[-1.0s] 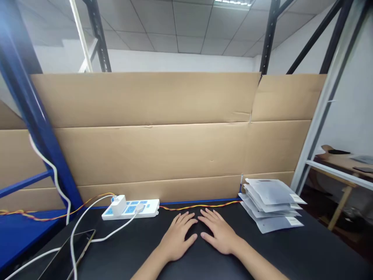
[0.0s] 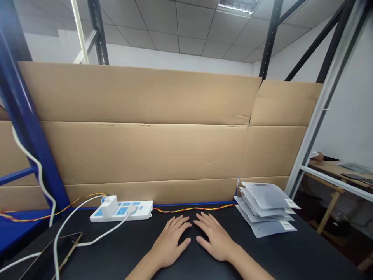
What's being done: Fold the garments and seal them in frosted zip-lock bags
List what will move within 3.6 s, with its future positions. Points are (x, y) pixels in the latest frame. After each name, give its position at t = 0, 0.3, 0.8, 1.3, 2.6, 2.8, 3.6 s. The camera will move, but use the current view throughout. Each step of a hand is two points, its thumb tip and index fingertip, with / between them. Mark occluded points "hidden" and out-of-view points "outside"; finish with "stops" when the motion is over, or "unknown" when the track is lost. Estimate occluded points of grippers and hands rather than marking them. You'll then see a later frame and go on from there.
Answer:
frosted zip-lock bag: (269, 195) (269, 195) (264, 193) (204, 246) outside outside (200, 273)
left hand: (188, 239)/(192, 227) (187, 239)/(192, 228) (187, 239)/(192, 228) (187, 229)/(195, 226) (212, 260)/outside (201, 243)/(201, 261) (194, 231)/(197, 238)
right hand: (197, 240)/(192, 223) (236, 212)/(228, 204) (273, 204)/(268, 196) (225, 255)/(212, 252) (210, 260)/(214, 263) (218, 257)/(222, 259) (215, 270)/(207, 257)

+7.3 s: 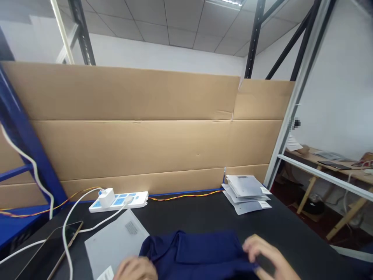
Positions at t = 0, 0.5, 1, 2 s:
navy blue garment: (198, 257) (203, 256) (207, 256) (197, 248)

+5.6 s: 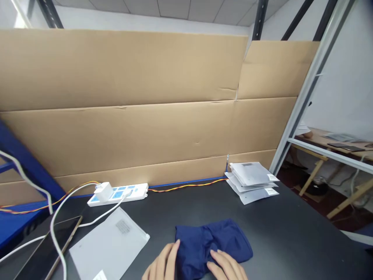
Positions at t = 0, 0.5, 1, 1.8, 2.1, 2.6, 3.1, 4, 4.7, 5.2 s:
frosted zip-lock bag: (109, 248) (109, 248) (109, 248) (169, 264) (178, 264) (176, 267) (170, 276) (165, 262) (173, 257) (175, 266)
navy blue garment: hidden (210, 233) (207, 241) (221, 220) (206, 207) (192, 224) (193, 251) (188, 230) hidden hidden

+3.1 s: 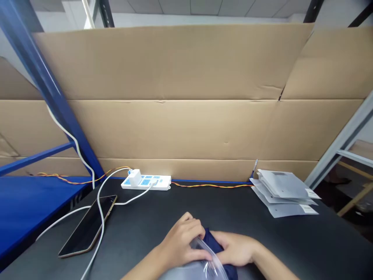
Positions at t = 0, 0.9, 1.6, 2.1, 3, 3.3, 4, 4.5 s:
frosted zip-lock bag: (198, 270) (192, 254) (201, 252) (203, 262) (211, 242) (202, 239) (138, 212) (144, 210)
navy blue garment: (217, 250) (212, 228) hidden hidden hidden hidden hidden hidden
left hand: (215, 266)/(201, 244) (195, 227)/(182, 229) (192, 236)/(189, 242) (204, 235)/(200, 243) (185, 220)/(184, 222) (185, 211)/(183, 218) (177, 211)/(183, 203) (194, 233)/(201, 217)
right hand: (210, 271)/(203, 254) (206, 240)/(208, 228) (214, 227)/(219, 233) (202, 233)/(208, 245) (224, 204)/(229, 216) (218, 215)/(218, 214) unknown

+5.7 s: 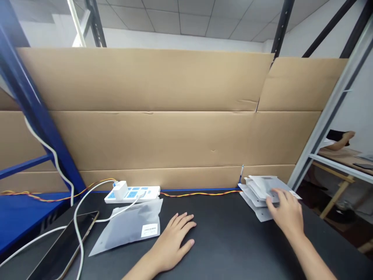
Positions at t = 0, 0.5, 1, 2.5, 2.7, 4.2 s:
frosted zip-lock bag: (272, 187) (282, 217) (234, 270) (196, 263) (193, 265) (202, 261)
left hand: (191, 241)/(198, 227) (192, 245)/(197, 234) (191, 248)/(192, 248) (179, 219)/(178, 225) (179, 219)/(178, 226) (184, 227)/(186, 225)
right hand: (268, 196)/(269, 190) (267, 228)/(268, 230) unknown

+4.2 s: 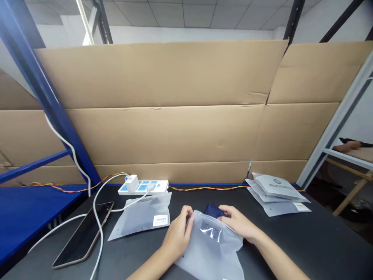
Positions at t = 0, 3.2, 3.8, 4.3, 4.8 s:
frosted zip-lock bag: (211, 249) (197, 196) stops
navy blue garment: (213, 212) (213, 265) (226, 265) (220, 245) (221, 250)

